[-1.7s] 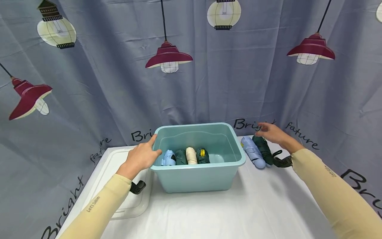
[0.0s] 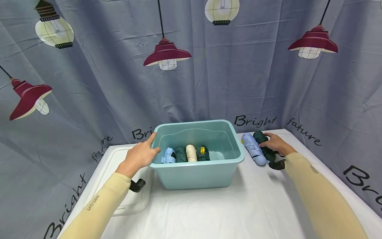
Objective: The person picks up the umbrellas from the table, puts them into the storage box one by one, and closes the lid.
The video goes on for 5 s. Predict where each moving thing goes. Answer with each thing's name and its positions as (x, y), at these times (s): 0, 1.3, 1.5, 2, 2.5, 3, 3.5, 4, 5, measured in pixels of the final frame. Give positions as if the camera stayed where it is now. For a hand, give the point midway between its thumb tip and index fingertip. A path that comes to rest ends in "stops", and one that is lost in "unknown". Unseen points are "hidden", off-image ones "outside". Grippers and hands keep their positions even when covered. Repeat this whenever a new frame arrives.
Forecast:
dark green folded umbrella: (264, 146) (267, 143) (268, 142) (266, 134) (256, 128) (243, 128) (230, 129) (219, 133) (217, 143)
right hand: (268, 139) (273, 136) (274, 133) (270, 125) (259, 119) (245, 118) (230, 120) (218, 126) (216, 143)

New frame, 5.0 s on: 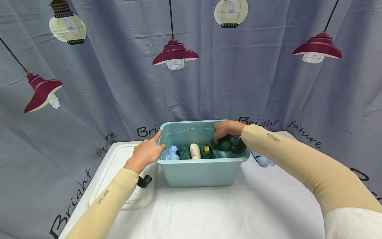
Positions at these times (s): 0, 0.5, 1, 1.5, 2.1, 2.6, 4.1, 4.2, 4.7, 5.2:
dark green folded umbrella: (223, 142) (222, 145) (221, 146) (219, 152) stops
right hand: (222, 142) (221, 146) (221, 148) (220, 152) (216, 142) (214, 136) (247, 117) (249, 117) (259, 120) (262, 128)

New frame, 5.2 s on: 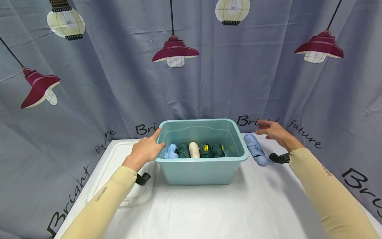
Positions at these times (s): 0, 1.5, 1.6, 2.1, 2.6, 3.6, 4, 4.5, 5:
light blue folded umbrella: (255, 149) (256, 148) (256, 148) (255, 147) (257, 149) (255, 134) (254, 130) (249, 126) (238, 128)
right hand: (262, 127) (259, 140) (259, 141) (259, 141) (260, 140) (258, 126) (255, 121) (249, 116) (236, 115)

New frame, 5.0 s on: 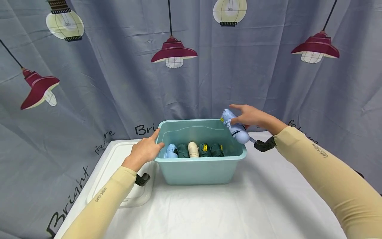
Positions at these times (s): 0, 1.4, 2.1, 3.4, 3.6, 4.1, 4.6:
light blue folded umbrella: (235, 127) (216, 143) (214, 147) stops
right hand: (234, 115) (215, 140) (215, 146) (215, 136) (218, 134) (229, 132) (234, 133)

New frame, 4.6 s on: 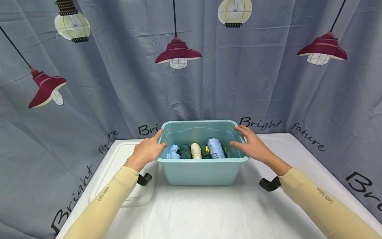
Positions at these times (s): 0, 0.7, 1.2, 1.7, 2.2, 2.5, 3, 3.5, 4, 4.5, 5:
white box lid with gray handle: (128, 171) (128, 171) (128, 171) (128, 171) (128, 171) (128, 171) (129, 170) (128, 170) (126, 157) (124, 144) (129, 134)
left hand: (168, 135) (168, 134) (150, 137) (140, 150) (137, 156) (136, 162) (135, 166) (133, 165) (131, 152) (129, 137) (135, 127)

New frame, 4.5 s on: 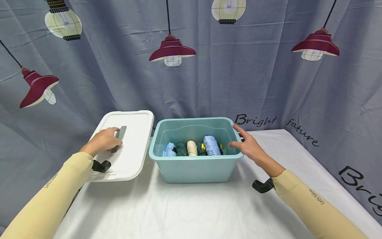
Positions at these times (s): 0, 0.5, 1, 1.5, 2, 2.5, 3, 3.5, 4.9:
white box lid with gray handle: (119, 143) (124, 133) (139, 129) (157, 130) (175, 133) (185, 137) (187, 137) (189, 137) hidden
left hand: (124, 136) (130, 125) (144, 120) (162, 121) (179, 124) (189, 129) (191, 130) (183, 135) unknown
right hand: (236, 134) (237, 134) (236, 134) (236, 134) (237, 134) (237, 129) (233, 126) (224, 133) unknown

